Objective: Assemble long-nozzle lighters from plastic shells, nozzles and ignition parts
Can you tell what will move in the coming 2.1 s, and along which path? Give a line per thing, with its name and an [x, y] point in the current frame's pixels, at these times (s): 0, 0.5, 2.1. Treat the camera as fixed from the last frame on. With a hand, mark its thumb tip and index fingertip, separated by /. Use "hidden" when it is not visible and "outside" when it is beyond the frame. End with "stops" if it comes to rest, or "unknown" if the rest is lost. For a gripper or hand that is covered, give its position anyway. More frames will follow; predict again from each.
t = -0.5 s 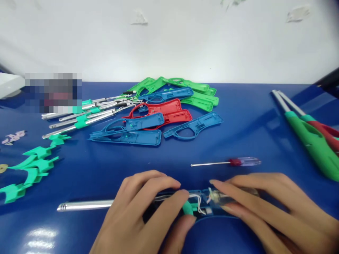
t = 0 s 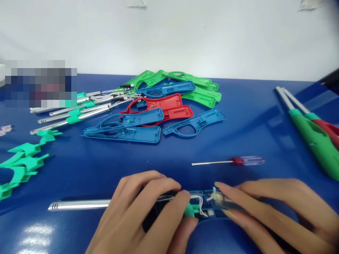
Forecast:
translucent lighter fuel tank: hidden [244, 213] [258, 222]
left hand: [182, 208]/[191, 203] [176, 187]/[195, 197] [197, 209]/[202, 225]

